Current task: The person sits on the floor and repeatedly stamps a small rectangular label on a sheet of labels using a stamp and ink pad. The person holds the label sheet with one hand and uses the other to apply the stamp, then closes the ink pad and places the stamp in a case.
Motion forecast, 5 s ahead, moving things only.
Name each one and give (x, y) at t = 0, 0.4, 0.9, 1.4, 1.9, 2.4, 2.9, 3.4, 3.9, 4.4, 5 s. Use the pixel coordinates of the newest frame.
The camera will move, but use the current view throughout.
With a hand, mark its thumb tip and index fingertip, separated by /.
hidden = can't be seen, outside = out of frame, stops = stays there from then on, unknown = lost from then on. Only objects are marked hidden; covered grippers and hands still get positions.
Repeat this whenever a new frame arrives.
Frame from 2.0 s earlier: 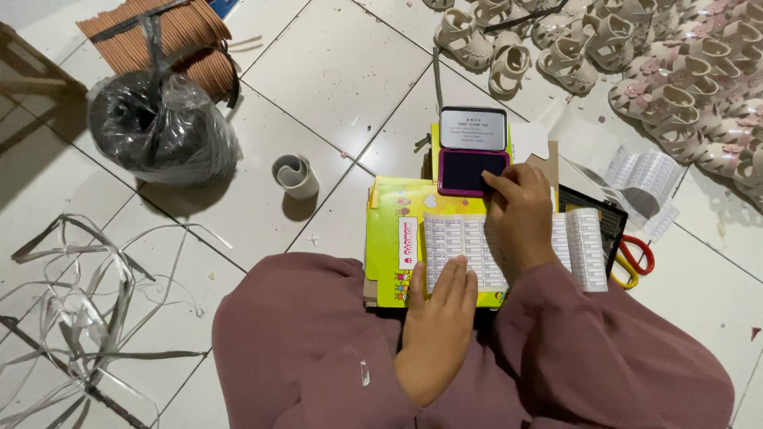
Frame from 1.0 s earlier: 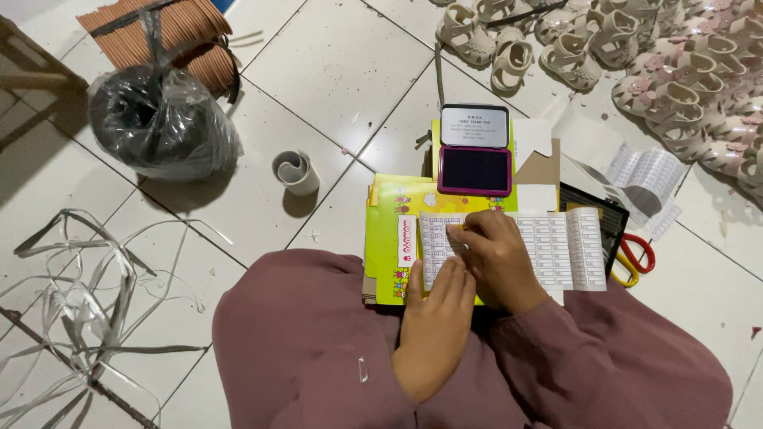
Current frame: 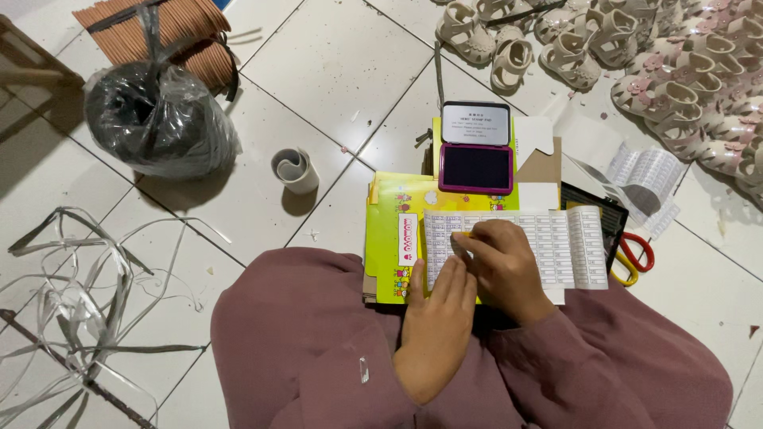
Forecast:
small thin stamp: (465, 236) (458, 237) (496, 176) (476, 214) (460, 245) (497, 185) (478, 205) (464, 243) (461, 242) (492, 174) (473, 229)
right hand: (461, 253)/(460, 235) (460, 255)/(454, 236) (511, 198)/(499, 163) (488, 231)/(472, 210) (460, 263)/(456, 244) (510, 209)/(495, 180) (497, 225)/(476, 200) (462, 260)/(456, 239) (459, 264)/(454, 240) (499, 191)/(490, 170) (485, 248)/(470, 225)

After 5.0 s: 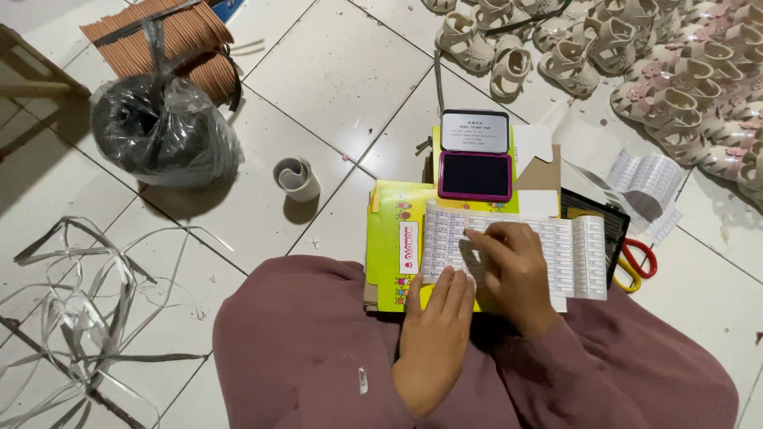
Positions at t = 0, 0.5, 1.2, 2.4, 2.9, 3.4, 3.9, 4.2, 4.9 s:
small thin stamp: (475, 236) (464, 261) (499, 198) (615, 287) (665, 267) (667, 251) (616, 229) (526, 200) (484, 182)
white label sheet: (515, 250) (514, 251) (514, 247) (514, 248) (535, 250) (538, 237) (513, 241) stops
right hand: (486, 255)/(471, 233) (465, 281)/(458, 258) (510, 223)/(495, 192) (630, 285)/(628, 262) (683, 267)/(691, 255) (685, 254)/(691, 234) (619, 247)/(621, 228) (535, 210)/(523, 190) (482, 196)/(479, 178)

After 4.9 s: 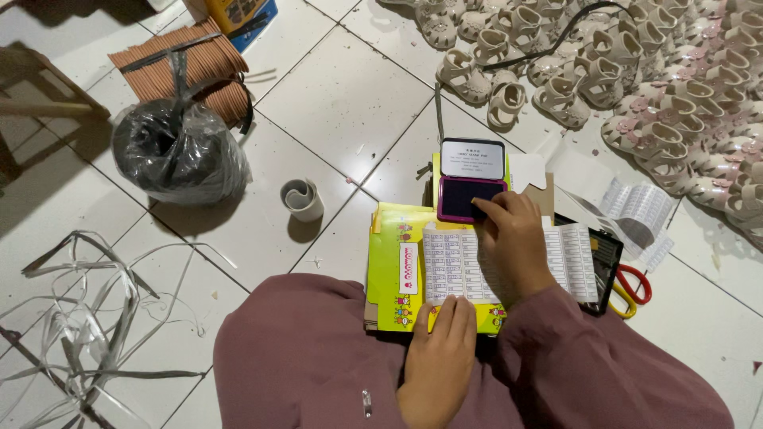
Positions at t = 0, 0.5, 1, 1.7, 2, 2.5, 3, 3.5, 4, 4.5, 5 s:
small thin stamp: (482, 206) (486, 237) (462, 289) (473, 266) (487, 201) (466, 297) (458, 299) (523, 273) (505, 272) (491, 285) (490, 283)
white label sheet: (510, 266) (512, 266) (512, 265) (510, 263) (509, 266) (509, 265) (508, 268) (509, 261) (493, 262) (485, 265) (486, 264)
left hand: (462, 344)/(465, 304) (469, 353)/(467, 330) (470, 360)/(460, 347) (465, 352)/(462, 328) (464, 358)/(459, 339) (473, 369)/(466, 351) (471, 369)/(459, 355) (476, 356)/(464, 351) (471, 359)/(476, 304) (479, 364)/(478, 310) (480, 360)/(484, 315)
right hand: (480, 219)/(476, 203) (498, 259)/(480, 234) (463, 307)/(459, 287) (483, 287)/(475, 260) (491, 215)/(483, 196) (467, 314)/(461, 295) (459, 317)/(454, 298) (526, 277)/(540, 253) (513, 272)/(520, 253) (502, 282)/(502, 266) (501, 280)/(501, 265)

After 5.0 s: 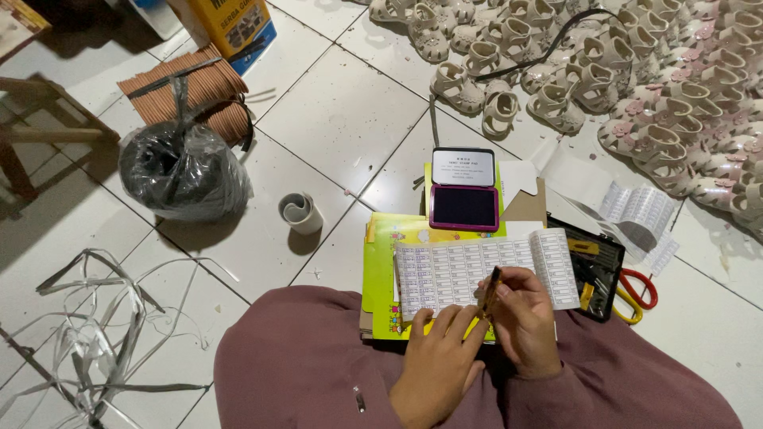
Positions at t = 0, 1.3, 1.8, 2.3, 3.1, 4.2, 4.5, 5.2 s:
small thin stamp: (490, 291) (497, 289) (498, 289) (498, 289) (474, 209) (450, 247) (481, 215) (453, 258)
left hand: (482, 369)/(484, 323) (487, 368)/(489, 320) (487, 368)/(489, 320) (485, 372)/(488, 320) (485, 357)/(481, 307) (474, 356)/(469, 304) (471, 350)/(469, 302) (469, 347)/(463, 302)
right hand: (501, 288)/(501, 272) (509, 285)/(510, 271) (509, 286)/(511, 271) (509, 286)/(511, 272) (479, 226)/(471, 207) (457, 256)/(448, 238) (483, 229)/(477, 208) (454, 273)/(446, 257)

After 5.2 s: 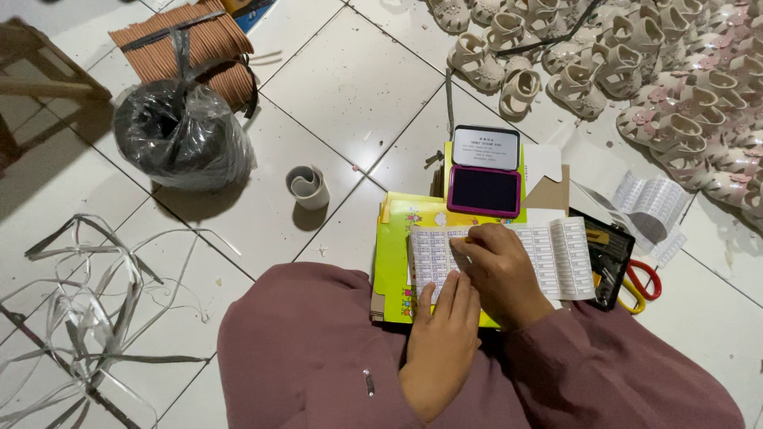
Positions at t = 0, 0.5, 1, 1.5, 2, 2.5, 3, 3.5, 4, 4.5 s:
small thin stamp: (463, 242) (498, 189) (467, 249) (463, 246) (489, 205) (464, 256) (495, 206) (471, 262) (463, 262) (495, 196)
left hand: (473, 331)/(470, 286) (469, 334)/(470, 286) (470, 341)/(471, 291) (470, 337)/(471, 288) (469, 343)/(474, 289) (466, 342)/(468, 296) (463, 334)/(469, 289) (469, 342)/(474, 299) stops
right hand: (463, 256)/(456, 240) (501, 219)/(496, 188) (464, 266)/(462, 251) (467, 261)/(459, 244) (500, 231)/(487, 201) (463, 275)/(460, 258) (496, 232)/(493, 203) (472, 279)/(466, 260) (463, 279)/(460, 262) (498, 218)/(494, 197)

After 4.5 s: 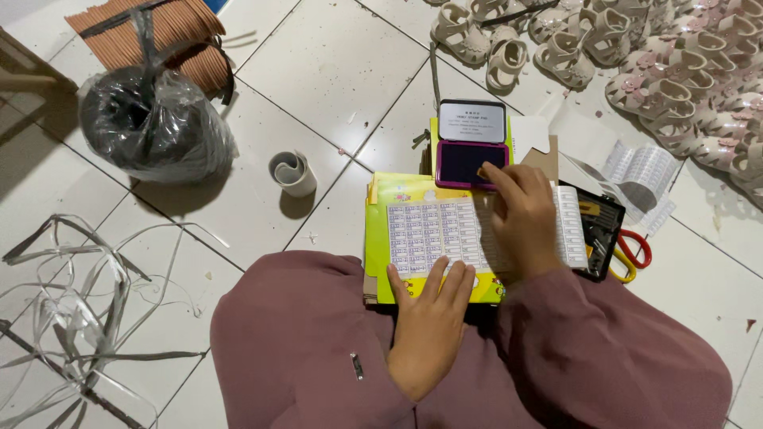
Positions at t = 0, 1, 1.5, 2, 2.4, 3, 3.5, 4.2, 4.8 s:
small thin stamp: (485, 173) (485, 198) (470, 246) (461, 255) (487, 174) (461, 263) (497, 245) stops
left hand: (462, 325)/(466, 269) (462, 321)/(464, 270) (458, 318)/(465, 274) (461, 323)/(459, 286) (456, 321)/(462, 277) (464, 344)/(461, 292) (461, 338)/(463, 286) (415, 315)/(400, 268) (431, 316)/(424, 263)
right hand: (488, 196)/(483, 174) (496, 214)/(485, 183) (469, 261)/(465, 242) (460, 273)/(454, 256) (501, 195)/(488, 167) (464, 282)/(458, 265) (500, 247)/(509, 222) (516, 240)/(525, 210) (512, 241)/(521, 213)

